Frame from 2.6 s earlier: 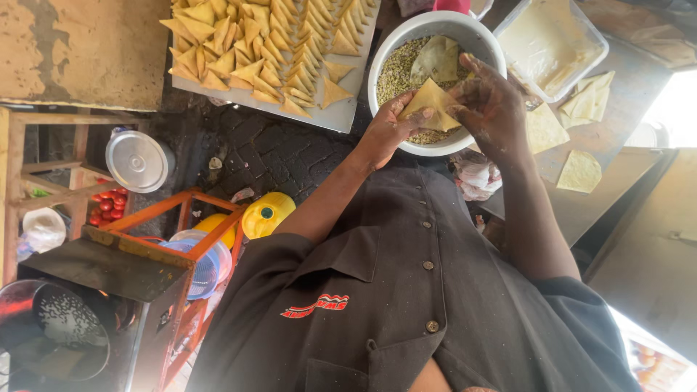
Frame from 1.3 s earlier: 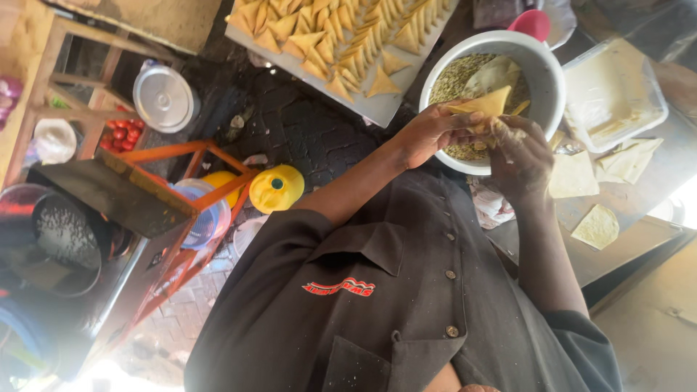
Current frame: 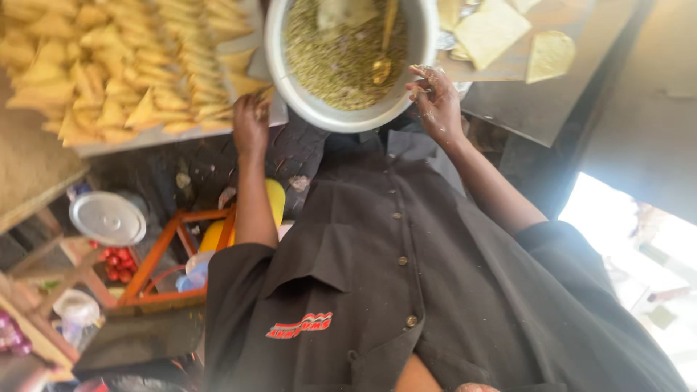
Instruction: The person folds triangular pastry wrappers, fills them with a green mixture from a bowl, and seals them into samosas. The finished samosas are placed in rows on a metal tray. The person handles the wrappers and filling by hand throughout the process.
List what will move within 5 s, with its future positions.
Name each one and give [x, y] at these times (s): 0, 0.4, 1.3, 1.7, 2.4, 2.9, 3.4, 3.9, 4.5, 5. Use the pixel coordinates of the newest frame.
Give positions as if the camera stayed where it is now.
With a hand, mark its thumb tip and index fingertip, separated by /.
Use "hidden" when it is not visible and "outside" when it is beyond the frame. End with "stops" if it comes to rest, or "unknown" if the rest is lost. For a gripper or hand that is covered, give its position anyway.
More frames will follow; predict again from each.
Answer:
triangular samosa: [249, 85] [225, 69] stops
samosa pastry wrapper: hidden [501, 54] [364, 54] [274, 89] [178, 116] [185, 120] [241, 105] [311, 71] [275, 86] [345, 48]
gold spoon: [386, 46] [386, 46] [386, 46] [386, 46] [351, 73] [349, 49] [339, 83] [325, 67] [350, 80] [379, 76]
left hand: [264, 105]/[258, 97] [260, 98]/[257, 93] [360, 61]/[358, 49] [268, 98]/[255, 80] [208, 110]/[187, 102] [214, 118]/[190, 110] [259, 114]/[238, 98] [336, 95]/[318, 60] [292, 93]/[282, 68] [353, 79]/[342, 39]
right hand: [419, 93]/[414, 70] [522, 55]/[526, 40] [385, 68]/[387, 58] [293, 93]/[294, 81] [343, 53]/[340, 48] [355, 42]/[347, 44] [354, 87]/[343, 84] [363, 99]/[351, 82] [393, 86]/[384, 81] [354, 114]/[342, 111]

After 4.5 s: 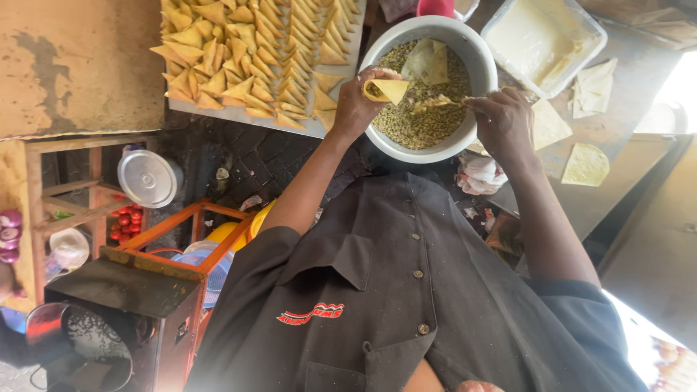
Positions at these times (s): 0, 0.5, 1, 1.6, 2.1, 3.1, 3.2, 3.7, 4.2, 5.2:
samosa pastry wrapper: [386, 90] [469, 54] [576, 28] [559, 50] [549, 46] [483, 101] [476, 103] [551, 100] [599, 108] [563, 97]
gold spoon: [438, 102] [471, 102] [511, 102] stops
left hand: [397, 98]/[396, 77] [463, 82]/[463, 51] [563, 62]/[582, 3] [582, 65]/[578, 33] [550, 44]/[556, 33] [493, 106]/[474, 71] [486, 108]/[466, 78] [550, 112]/[555, 78] [609, 119]/[630, 87] [556, 119]/[576, 91]
right hand: [476, 109]/[469, 104] [462, 105]/[459, 96] [555, 63]/[563, 42] [576, 37]/[577, 1] [575, 66]/[586, 48] [561, 43]/[571, 26] [554, 44]/[559, 31] [603, 109]/[590, 96] [612, 142]/[602, 109] [561, 138]/[564, 85]

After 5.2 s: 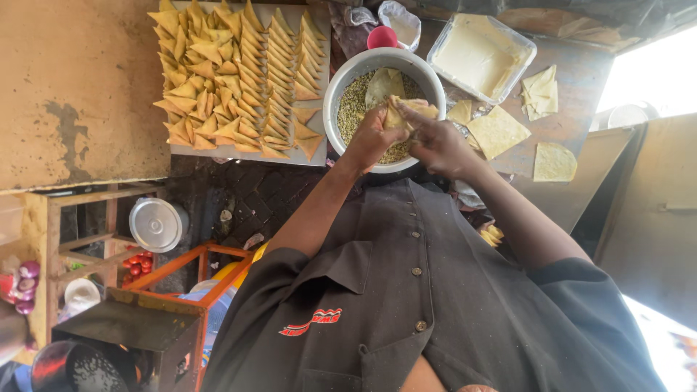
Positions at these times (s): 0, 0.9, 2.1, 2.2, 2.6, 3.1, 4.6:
samosa pastry wrapper: [407, 113] [390, 110] [415, 121] [424, 135] [437, 125] [387, 109] [242, 147]
left hand: [408, 132]/[420, 106] [415, 124]/[423, 110] [421, 127]/[434, 101] [432, 143]/[439, 104] [445, 138]/[451, 114] [372, 113]/[386, 105] [247, 152]/[236, 143]
right hand: [416, 149]/[403, 103] [408, 117]/[412, 106] [438, 140]/[439, 115] [445, 129]/[470, 82] [469, 105]/[476, 68] [390, 133]/[375, 117] [447, 80]/[444, 70]

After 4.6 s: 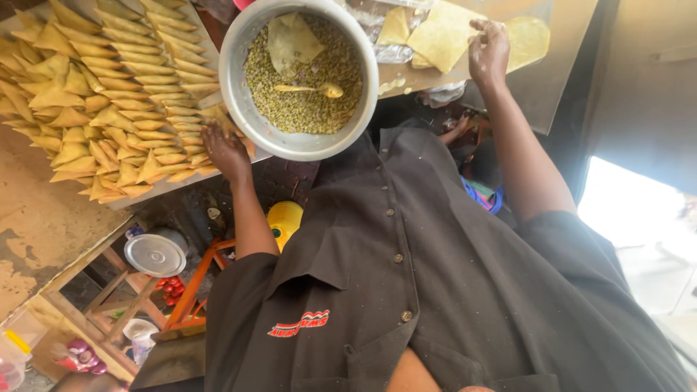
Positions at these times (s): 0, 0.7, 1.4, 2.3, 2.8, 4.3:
samosa pastry wrapper: [219, 117] [260, 65] stops
samosa pastry wrapper: [457, 24] [531, 9] [397, 96] [267, 139] [243, 141] [234, 120]
gold spoon: [310, 89] [310, 89] [310, 89] [310, 89] [331, 73] [349, 109]
left hand: [228, 130]/[213, 120] [372, 127]/[376, 108] [386, 96]/[393, 71] [294, 156]/[284, 137] [273, 146]/[239, 128] [255, 128]/[231, 111]
right hand: [476, 36]/[474, 20] [553, 18]/[563, 8] [404, 101]/[401, 85] [268, 169]/[252, 158] [304, 82]/[301, 81] [344, 110]/[337, 111]

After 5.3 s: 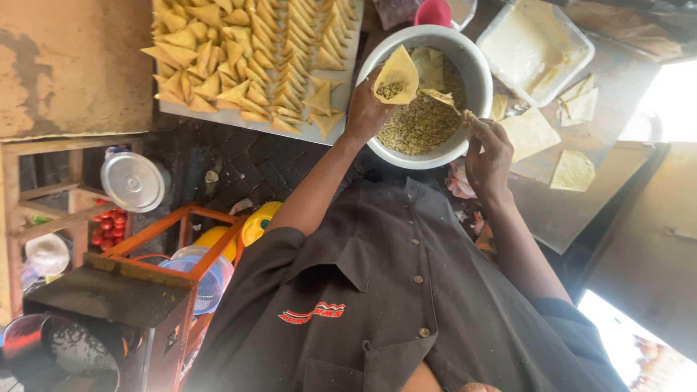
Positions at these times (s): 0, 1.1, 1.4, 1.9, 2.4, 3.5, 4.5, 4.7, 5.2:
samosa pastry wrapper: [396, 78] [544, 14] [511, 38] [511, 44] [500, 53] [445, 108] [541, 103] [534, 109] [491, 107]
gold spoon: [444, 100] [477, 112] stops
left hand: [408, 98]/[401, 70] [535, 46]/outside [506, 61]/[518, 29] [497, 50]/[503, 45] [509, 46]/[514, 39] [456, 114]/[447, 95] [536, 113]/[538, 95] [534, 119]/[538, 99] [492, 119]/[493, 101]
right hand: [475, 136]/[469, 120] [538, 33]/[543, 14] [516, 51]/[518, 31] [537, 17]/outside [511, 76]/[514, 72] unknown

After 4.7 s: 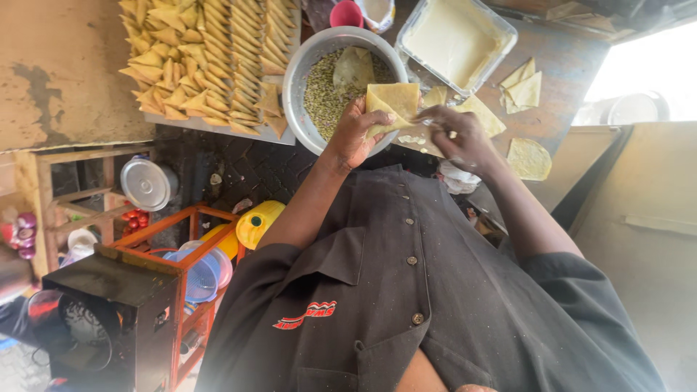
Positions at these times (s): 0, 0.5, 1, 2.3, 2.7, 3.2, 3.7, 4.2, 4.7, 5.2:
samosa pastry wrapper: [392, 106] [359, 107] [322, 128] [350, 88] [306, 100] [273, 102] [286, 102] [297, 111] [278, 87] [293, 113]
left hand: [389, 116]/[395, 95] [359, 119]/[362, 100] [326, 136]/[325, 114] [349, 102]/[354, 77] [302, 111]/[304, 92] [273, 117]/[276, 98] [304, 112]/[308, 96] [315, 121]/[324, 110] [276, 98]/[294, 83] [294, 117]/[305, 101]
right hand: [434, 130]/[420, 107] [394, 119]/[371, 95] [456, 50]/[458, 35] [388, 101]/[373, 59] [343, 122]/[324, 92] [305, 129]/[287, 110] [278, 112]/[275, 90] [297, 99]/[295, 82] [283, 114]/[284, 84] [297, 85]/[302, 54]

